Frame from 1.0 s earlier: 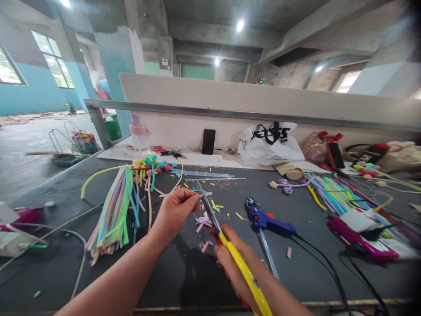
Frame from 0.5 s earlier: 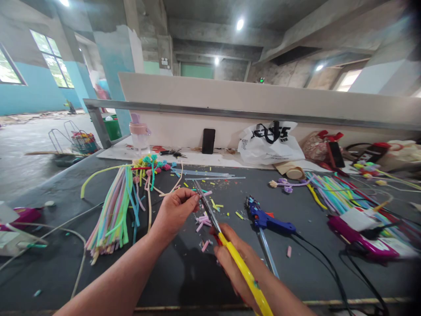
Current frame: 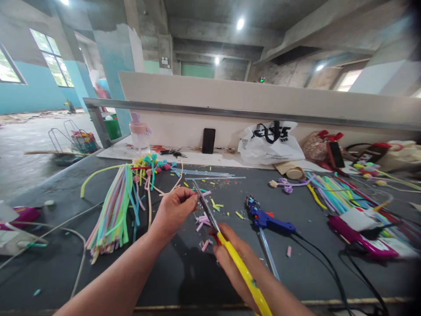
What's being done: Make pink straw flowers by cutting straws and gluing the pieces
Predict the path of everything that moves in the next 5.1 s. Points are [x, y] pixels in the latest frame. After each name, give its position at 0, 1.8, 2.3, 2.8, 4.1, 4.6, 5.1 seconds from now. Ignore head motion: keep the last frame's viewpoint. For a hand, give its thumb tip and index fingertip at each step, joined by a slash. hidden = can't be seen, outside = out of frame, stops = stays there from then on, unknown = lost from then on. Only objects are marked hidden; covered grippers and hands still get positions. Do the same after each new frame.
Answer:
scissors with yellow and red handles: [218, 233] [222, 231] [241, 216] hidden [169, 225] [165, 226] [169, 225]
left hand: [199, 196]/[198, 202] [195, 193]/[194, 199] [183, 185]/[184, 195] [183, 192]/[184, 195] [31, 292]/[50, 283] [92, 249]/[105, 242] [101, 238]/[104, 239]
right hand: [216, 247]/[207, 233] [219, 243]/[209, 238] [240, 222]/[223, 216] unknown

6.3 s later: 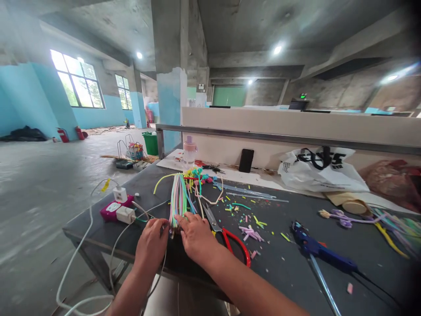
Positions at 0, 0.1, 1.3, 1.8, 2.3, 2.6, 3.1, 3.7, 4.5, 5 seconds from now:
long pink pipe cleaner: hidden hidden hidden [262, 238] [250, 229] [254, 230] [294, 216] [271, 170] [248, 172] [247, 171]
right hand: [183, 232]/[175, 218] [183, 232]/[174, 218] [195, 222]/[183, 220] [251, 188]/[246, 190] [245, 193]/[241, 200] [244, 196]/[238, 200] [256, 191]/[247, 194] [248, 193]/[247, 196] [247, 192]/[243, 195] [247, 192]/[243, 197]

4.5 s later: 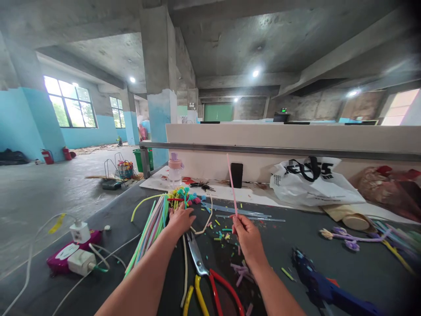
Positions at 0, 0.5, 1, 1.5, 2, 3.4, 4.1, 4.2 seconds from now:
long pink pipe cleaner: [233, 190] [232, 189] [231, 189] [228, 189] [226, 192] [208, 205] [206, 208] [204, 199]
green pipe cleaner flower: [185, 193] [177, 192] [179, 180] [183, 181] [185, 194] stops
left hand: [193, 217]/[194, 212] [181, 201]/[180, 197] [180, 201]/[177, 197] [183, 201]/[181, 198] [190, 203]/[192, 197] [216, 211]/[218, 217] [213, 212]/[213, 221] [214, 212]/[214, 220]
right hand: [233, 216]/[230, 219] [233, 216]/[230, 221] [233, 216]/[230, 221] [232, 217]/[227, 220] [229, 218]/[224, 220] [216, 231]/[218, 234] [215, 233]/[222, 243] [216, 232]/[221, 243]

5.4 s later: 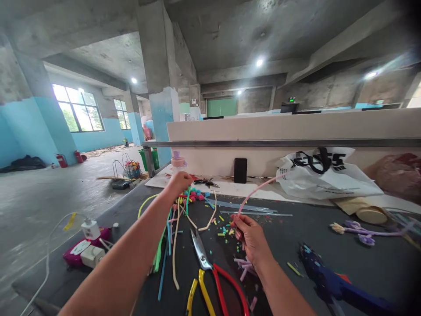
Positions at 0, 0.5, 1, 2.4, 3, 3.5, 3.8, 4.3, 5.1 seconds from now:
long pink pipe cleaner: [251, 194] [252, 191] [250, 190] [245, 193] [244, 191] [277, 215] [277, 213] [258, 210] [253, 209]
pink flower with red stem: [195, 197] [195, 197] [189, 187] [192, 183] [197, 186] [230, 208] [223, 213] [220, 218] [215, 219]
left hand: [196, 182]/[195, 183] [188, 192]/[186, 188] [184, 188]/[182, 183] [185, 196]/[184, 196] [191, 200]/[189, 202] [218, 228]/[215, 233] [216, 226]/[217, 221] [213, 227]/[214, 215] [206, 217]/[214, 219]
right hand: [234, 216]/[234, 219] [233, 216]/[233, 219] [234, 216]/[234, 220] [233, 217]/[233, 220] [231, 218]/[230, 216] [236, 219]/[235, 222] [231, 225]/[227, 223] [225, 228]/[223, 232] [224, 227]/[217, 216]

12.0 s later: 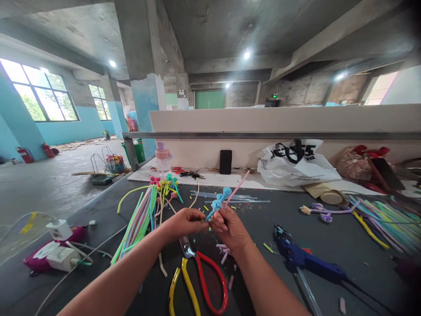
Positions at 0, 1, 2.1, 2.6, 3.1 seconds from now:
long pink pipe cleaner: [236, 190] [234, 185] [270, 197] [270, 190] [243, 185]
blue pipe cleaner flower: [219, 201] [205, 202] [187, 195] [173, 187] [162, 180]
left hand: [209, 226]/[207, 231] [207, 212]/[206, 214] [190, 202]/[186, 207] unknown
right hand: [221, 204]/[223, 219] [207, 208]/[208, 214] [232, 199]/[236, 199] [228, 200]/[230, 199] [219, 202]/[218, 207]

